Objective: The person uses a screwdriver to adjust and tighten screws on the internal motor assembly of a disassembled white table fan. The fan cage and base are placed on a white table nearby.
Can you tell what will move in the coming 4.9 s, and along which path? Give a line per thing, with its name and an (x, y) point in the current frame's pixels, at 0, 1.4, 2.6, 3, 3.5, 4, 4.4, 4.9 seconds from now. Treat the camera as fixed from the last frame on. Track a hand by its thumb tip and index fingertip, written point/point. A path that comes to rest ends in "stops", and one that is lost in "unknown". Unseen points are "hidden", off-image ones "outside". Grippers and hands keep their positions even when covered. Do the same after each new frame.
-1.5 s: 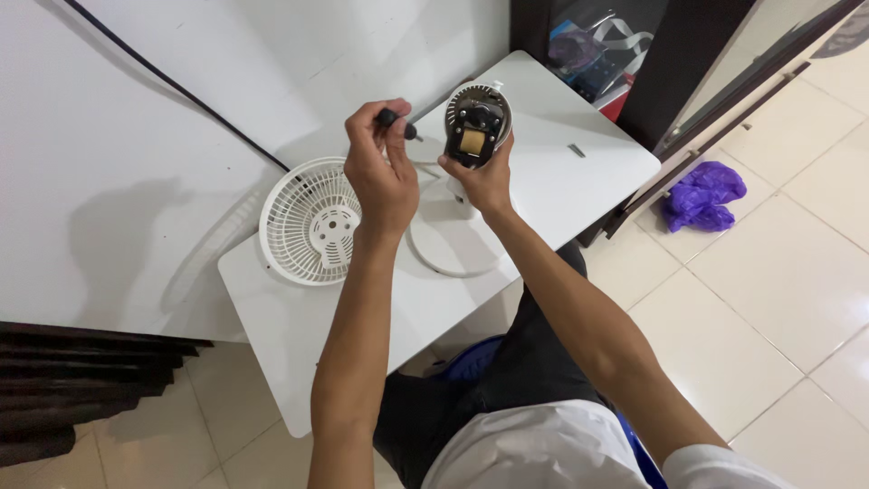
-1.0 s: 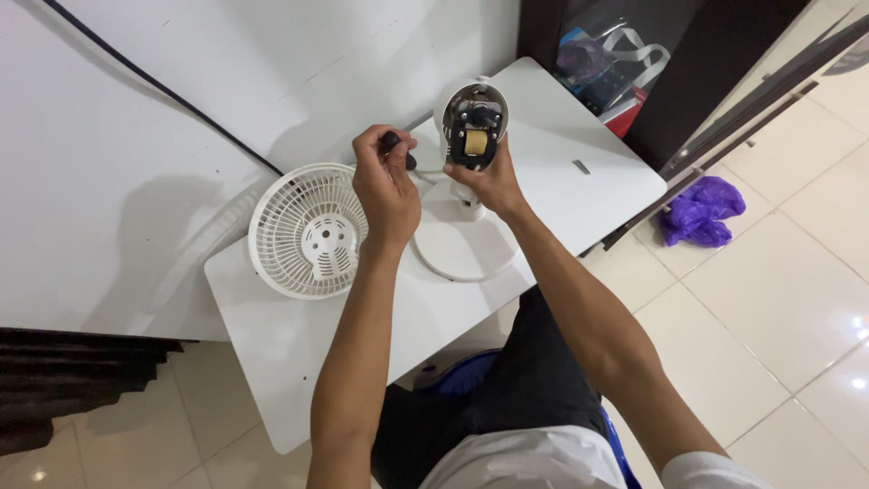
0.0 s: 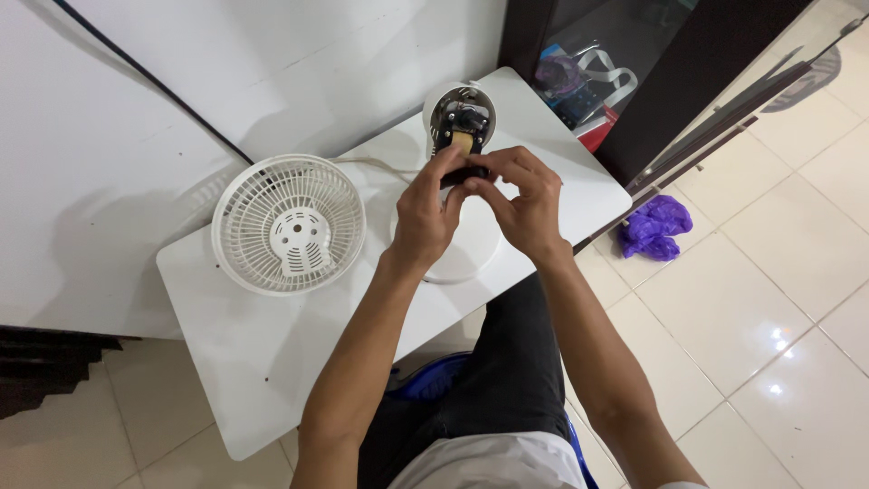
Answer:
black-handled screwdriver: (464, 174) (491, 154) (472, 134) (477, 129) (476, 127) stops
left hand: (471, 180)/(454, 142) (464, 130)/(472, 128) (456, 148)/(472, 159) (456, 121)/(475, 134) (460, 117)/(480, 127) (458, 120)/(481, 122) (455, 119)/(482, 125) (452, 112)/(478, 124)
right hand: (467, 182)/(471, 156) (499, 177)/(517, 164) (488, 148)/(498, 123) (488, 142)/(495, 121) (485, 140)/(481, 112) (485, 135)/(484, 115) (475, 139)/(488, 106) (493, 133)/(488, 109)

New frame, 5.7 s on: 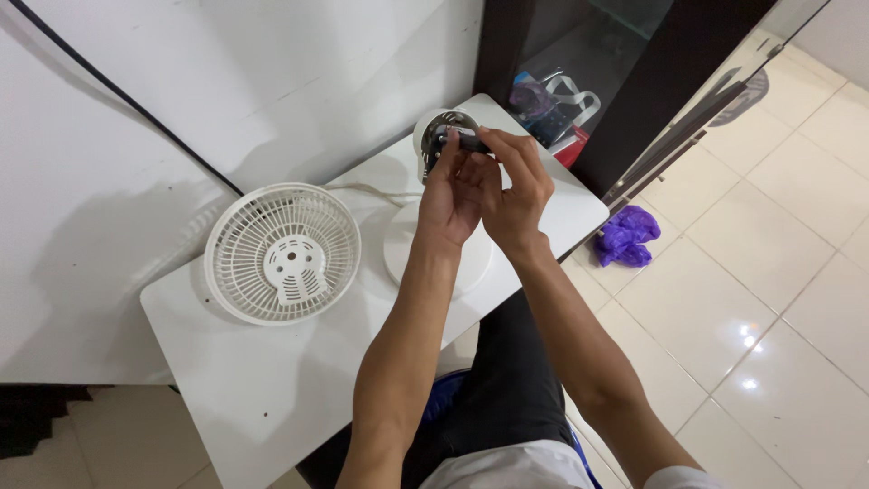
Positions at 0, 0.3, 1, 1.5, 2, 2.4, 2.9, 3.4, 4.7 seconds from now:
left hand: (448, 136)/(469, 142) (451, 135)/(481, 141) (449, 138)/(473, 140) (442, 139)/(471, 143) (444, 135)/(469, 139) (449, 138)/(471, 136) (450, 140)/(468, 140) (449, 140)/(470, 138) (477, 149)/(494, 122)
right hand: (486, 153)/(484, 130) (472, 153)/(497, 125) (470, 157)/(489, 124) (489, 151)/(487, 126) (475, 156)/(479, 125) (475, 152)/(500, 119) (487, 154)/(481, 131) (484, 153)/(479, 134) (475, 161)/(461, 169)

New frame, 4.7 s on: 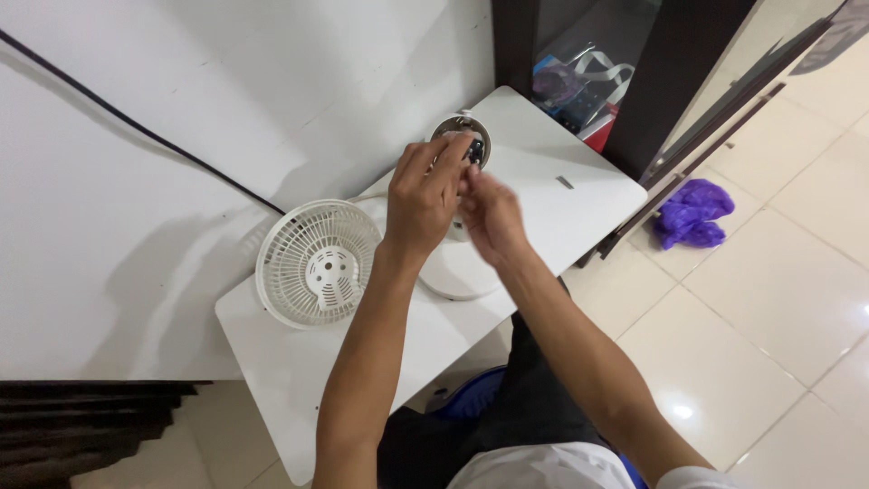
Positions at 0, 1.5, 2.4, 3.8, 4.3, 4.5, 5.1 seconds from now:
black-handled screwdriver: (448, 156) (466, 156) (465, 156) (468, 154) (462, 153) (459, 155) (455, 162)
right hand: (474, 163)/(461, 172) (466, 153)/(443, 156) (466, 151)/(445, 151) (475, 147)/(461, 146) (464, 153)/(448, 150) (460, 157)/(445, 153) (461, 166)/(464, 158)

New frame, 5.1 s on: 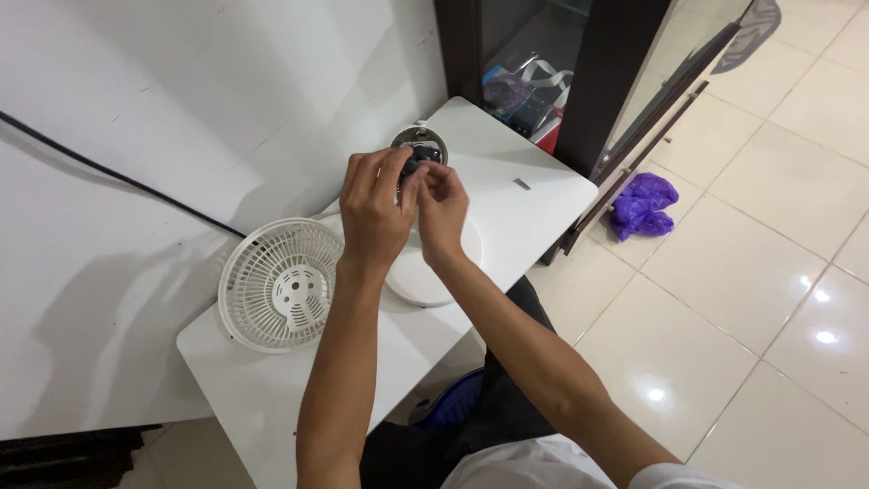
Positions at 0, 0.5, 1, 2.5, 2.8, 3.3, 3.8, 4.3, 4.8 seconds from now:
left hand: (419, 170)/(406, 150) (411, 178)/(391, 157) (392, 164)/(411, 182) (388, 171)/(400, 173) (391, 173)/(406, 170) (395, 170)/(409, 174) (395, 167)/(407, 173) (414, 192)/(407, 158) (410, 171)/(400, 150)
right hand: (417, 173)/(420, 165) (414, 171)/(417, 150) (406, 179)/(409, 158) (406, 210)/(405, 193) (407, 208)/(402, 187) (411, 202)/(404, 190) (412, 195)/(409, 182) (421, 184)/(412, 171) (430, 183)/(417, 186)

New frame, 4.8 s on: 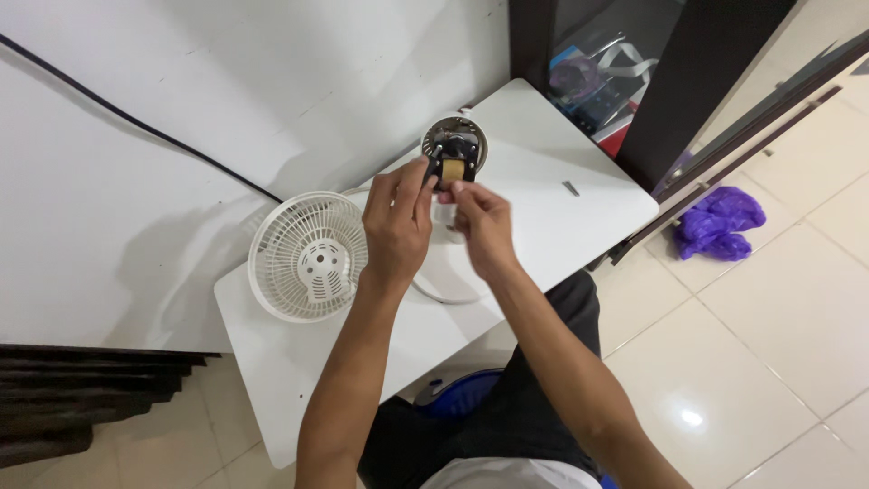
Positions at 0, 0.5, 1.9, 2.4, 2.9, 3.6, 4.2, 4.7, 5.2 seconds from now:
left hand: (431, 178)/(422, 155) (448, 183)/(431, 145) (449, 183)/(444, 153) (442, 179)/(442, 151) (441, 179)/(440, 149) (447, 180)/(442, 154) (447, 178)/(448, 155) (447, 185)/(458, 153) (447, 183)/(456, 153)
right hand: (458, 187)/(444, 186) (452, 172)/(433, 168) (455, 165)/(431, 162) (448, 174)/(437, 156) (444, 176)/(429, 154) (450, 176)/(436, 152) (450, 171)/(436, 157) stops

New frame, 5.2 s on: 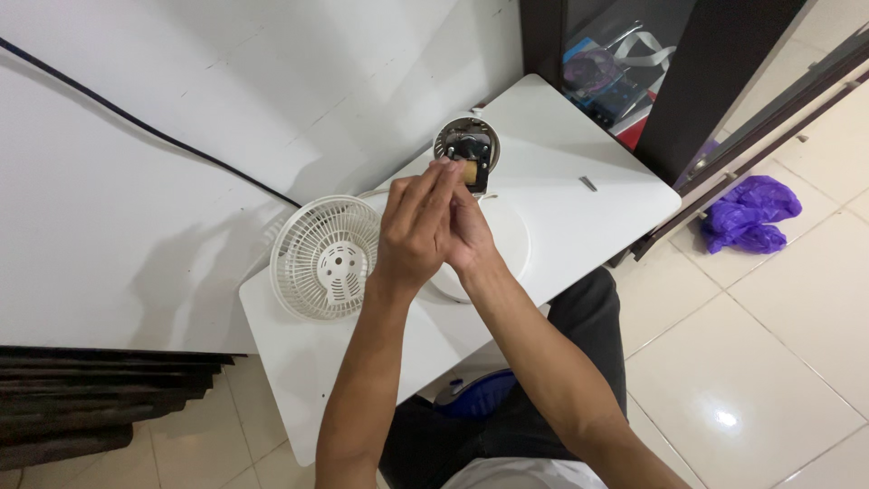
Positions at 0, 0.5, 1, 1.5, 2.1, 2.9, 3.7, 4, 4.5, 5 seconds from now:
black-handled screwdriver: (445, 168) (450, 171) (446, 173) (447, 171) (449, 170) (449, 189) (456, 173) (458, 168) (451, 166) (449, 172)
left hand: (449, 190)/(455, 161) (442, 187)/(440, 157) (444, 184)/(443, 160) (436, 189)/(443, 165) (444, 188)/(448, 167) (457, 196)/(438, 179) (431, 162)/(459, 175) (437, 160)/(456, 155) (437, 158)/(452, 153) (435, 158)/(448, 159)
right hand: (452, 170)/(439, 167) (456, 173)/(442, 171) (444, 184)/(438, 154) (453, 168)/(434, 155) (460, 163)/(442, 167) (447, 189)/(453, 167) (455, 187)/(460, 168) (462, 187)/(480, 155) (465, 182)/(460, 157) (447, 184)/(455, 177)

